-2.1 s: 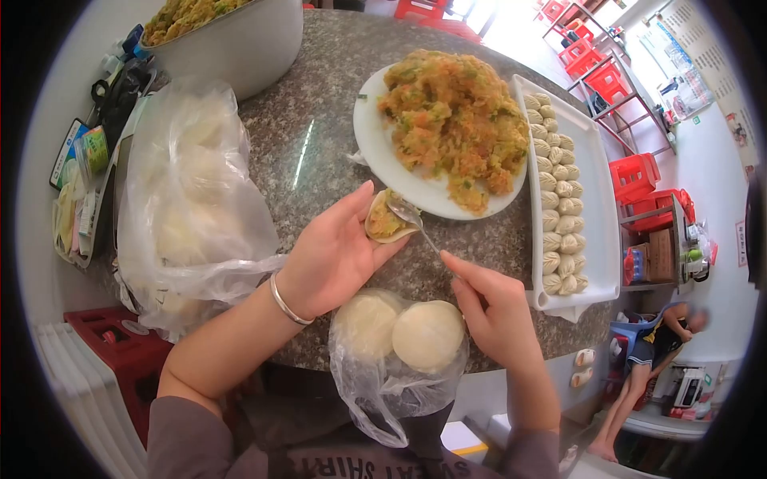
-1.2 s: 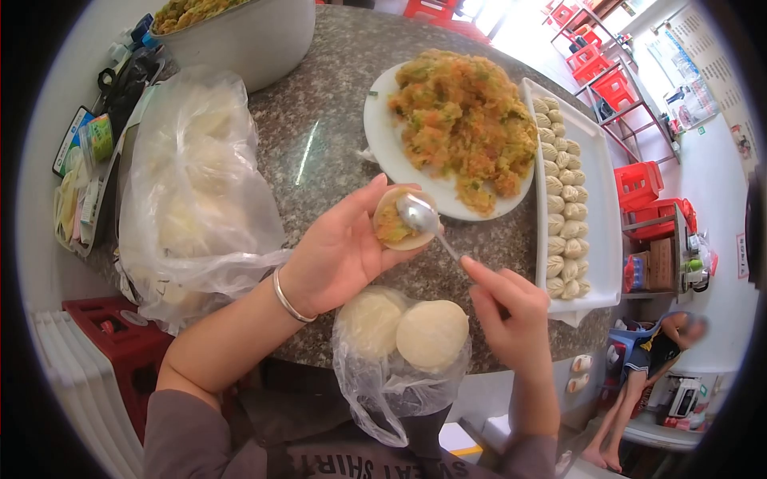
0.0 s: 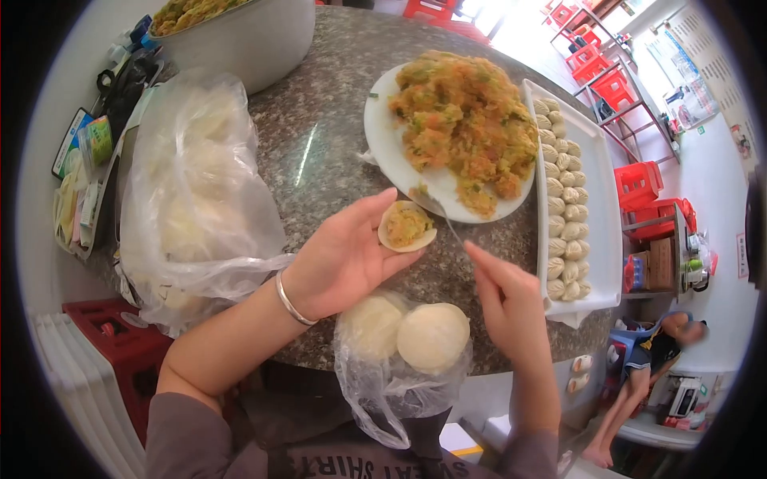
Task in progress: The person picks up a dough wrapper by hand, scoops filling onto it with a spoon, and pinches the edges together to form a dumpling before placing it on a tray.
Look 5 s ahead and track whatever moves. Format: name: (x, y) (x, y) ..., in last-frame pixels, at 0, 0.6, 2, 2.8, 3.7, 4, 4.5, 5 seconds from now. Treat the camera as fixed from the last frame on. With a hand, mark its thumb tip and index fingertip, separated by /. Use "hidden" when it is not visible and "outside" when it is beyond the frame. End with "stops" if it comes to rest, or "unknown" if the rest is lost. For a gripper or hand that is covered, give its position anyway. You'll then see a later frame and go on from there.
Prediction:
metal spoon: (451, 225) (442, 247) (460, 259) stops
round dough wrapper / dumpling: (406, 226) (394, 222) (439, 220) (438, 210) (448, 223) (433, 225) (442, 238) (437, 239)
left hand: (384, 189)/(425, 205) (372, 183)/(409, 196) (420, 245)/(430, 212) (407, 234)/(412, 210) (424, 254)/(415, 242) (413, 242)/(405, 234) (420, 252)/(431, 237) (414, 251)/(418, 227)
right hand: (481, 274)/(473, 244) (471, 300)/(462, 267) (458, 218)/(451, 210) (478, 198)/(470, 193) (474, 216)/(472, 226) (451, 225)/(450, 220) (450, 231)/(457, 225) (451, 231)/(458, 226)

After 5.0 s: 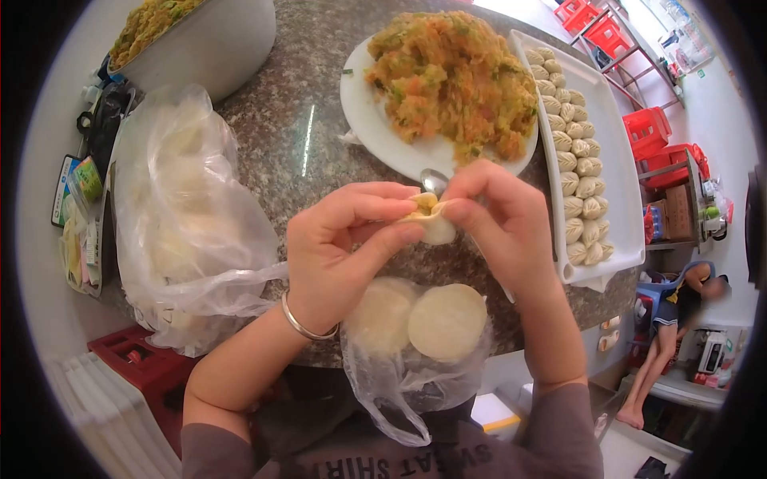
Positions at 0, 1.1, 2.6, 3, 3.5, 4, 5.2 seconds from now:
round dough wrapper / dumpling: (433, 218) (426, 211) (428, 215) (414, 221) (383, 234) (371, 242) (405, 213)
left hand: (408, 235)/(407, 208) (399, 226)/(393, 205) (407, 230)/(413, 207) (414, 226)/(397, 198) (412, 229)/(403, 220) (399, 233)/(390, 232) (404, 214)/(402, 192)
right hand: (447, 207)/(456, 200) (443, 200)/(448, 199) (437, 208)/(444, 200) (432, 208)/(439, 204) (450, 198)/(458, 212) (452, 195)/(456, 203) (433, 205)/(436, 201)

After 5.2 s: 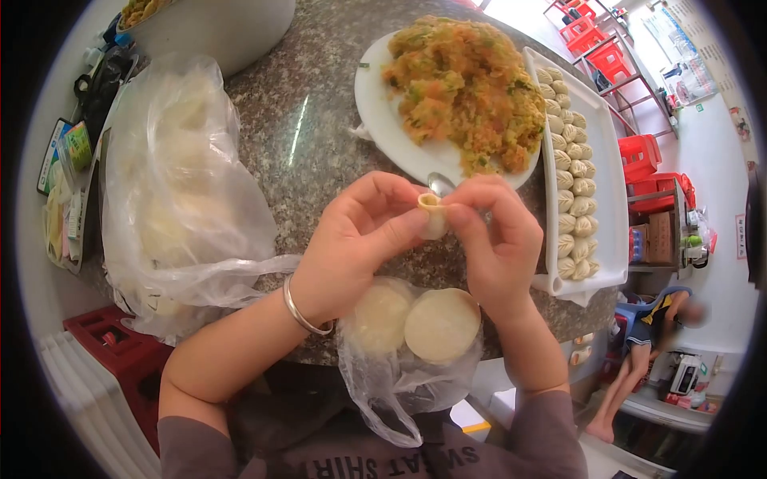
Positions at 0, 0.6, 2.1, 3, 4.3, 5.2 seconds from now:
metal spoon: (472, 230) (472, 230) (472, 230) (472, 230) (490, 198) (487, 226)
round dough wrapper / dumpling: (431, 216) (424, 219) (598, 102) (561, 75) stops
round dough wrapper / dumpling: (442, 325) (442, 325) (442, 325) (446, 329) (416, 216) (425, 208)
left hand: (418, 215)/(418, 194) (414, 216)/(416, 199) (459, 320)/(463, 295) (456, 326)/(459, 304) (397, 204)/(422, 198) (389, 176)/(434, 191)
right hand: (447, 209)/(450, 206) (434, 214)/(444, 210) (592, 100)/(601, 89) (501, 266)/(506, 226) (506, 239)/(501, 210) (503, 289)/(499, 254)

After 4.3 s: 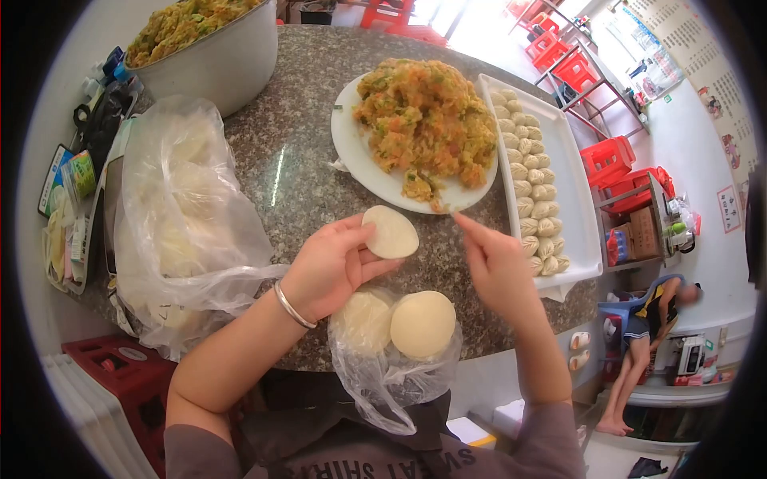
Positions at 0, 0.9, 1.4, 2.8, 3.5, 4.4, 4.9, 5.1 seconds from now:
metal spoon: (448, 208) (450, 232) (423, 215) (429, 236) (419, 232) (435, 190) stops
round dough wrapper / dumpling: (389, 232) (396, 224) (388, 219) (385, 222) (385, 212) (383, 208) (406, 208) (403, 216)
left hand: (371, 221)/(392, 216) (362, 198)/(401, 209) (348, 186)/(394, 200) (347, 189)/(385, 201) (344, 183)/(389, 186) (386, 228)/(380, 178) (383, 229)/(392, 197) (388, 232)/(395, 204)
right hand: (469, 243)/(462, 219) (472, 286)/(464, 256) (452, 261)/(443, 230) (455, 278)/(445, 251) (454, 282)/(441, 248) (432, 228)/(429, 206) (419, 207)/(413, 194) (414, 210)/(409, 201)

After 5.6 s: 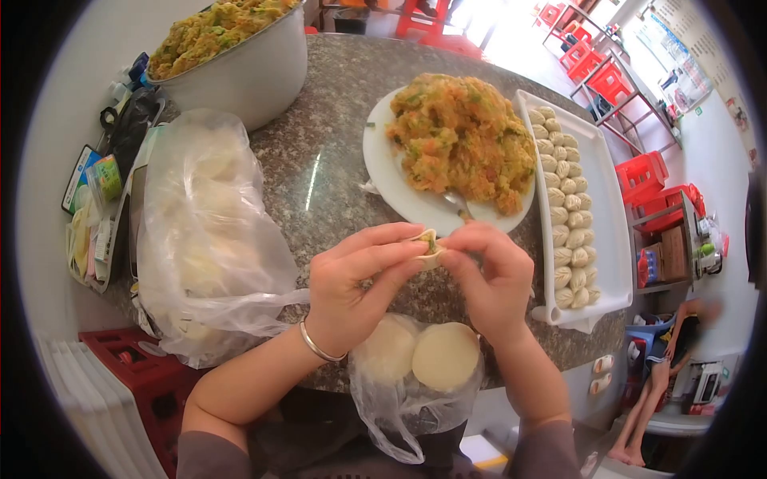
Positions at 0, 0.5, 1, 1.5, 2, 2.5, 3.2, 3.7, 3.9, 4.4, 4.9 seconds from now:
round dough wrapper / dumpling: (427, 248) (426, 257) (424, 262) (428, 274) (403, 293) (397, 283) (417, 277) stops
left hand: (413, 263)/(420, 242) (414, 269)/(414, 244) (416, 272)/(422, 255) (419, 280)/(429, 261) (423, 277)/(428, 261) (415, 264)/(414, 252) (417, 270)/(420, 257) (418, 268)/(421, 251) (420, 273)/(423, 260) (420, 273)/(422, 256) (415, 268)/(422, 255)
right hand: (444, 252)/(446, 244) (440, 259)/(445, 253) (446, 256)/(453, 253) (446, 261)/(453, 257) (458, 260)/(462, 255) (464, 244)/(466, 244) (449, 252)/(452, 250) (441, 256)/(444, 253) (442, 257)/(448, 254) (439, 259)/(444, 253) (447, 253)/(449, 250)

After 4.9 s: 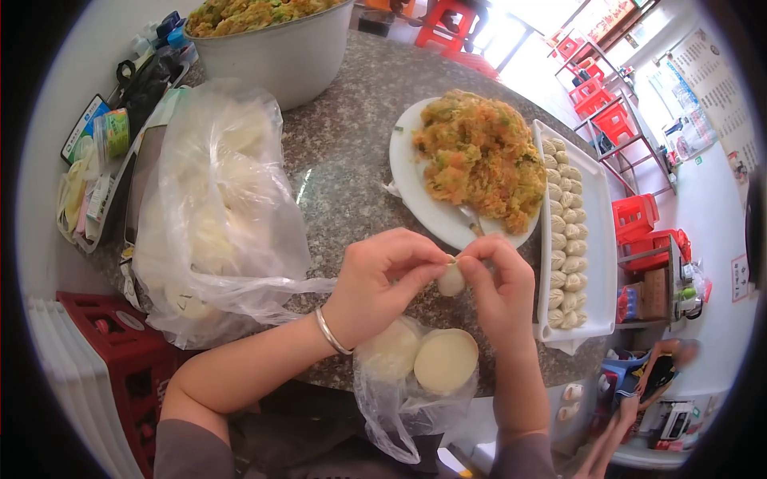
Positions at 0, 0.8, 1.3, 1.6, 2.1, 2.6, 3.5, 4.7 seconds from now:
metal spoon: (478, 230) (478, 230) (478, 230) (478, 230) (478, 230) (478, 230) (496, 243) (489, 256)
round dough wrapper / dumpling: (451, 277) (440, 271) (441, 267) (437, 274) (506, 264) (576, 158) stops
round dough wrapper: (446, 360) (446, 360) (446, 360) (446, 360) (446, 360) (448, 361) (439, 267) (441, 262)
left hand: (434, 272)/(443, 260) (434, 263)/(440, 258) (445, 271)/(453, 256) (433, 246)/(457, 254) (456, 285)/(465, 263) (456, 352)/(465, 337) (430, 253)/(447, 248) (421, 241)/(450, 243)
right hand: (466, 261)/(467, 259) (454, 258)/(459, 258) (463, 258)/(468, 263) (478, 247)/(474, 246) (486, 287)/(499, 239) (573, 161)/(573, 157) (513, 277)/(511, 249) (505, 299)/(501, 274)

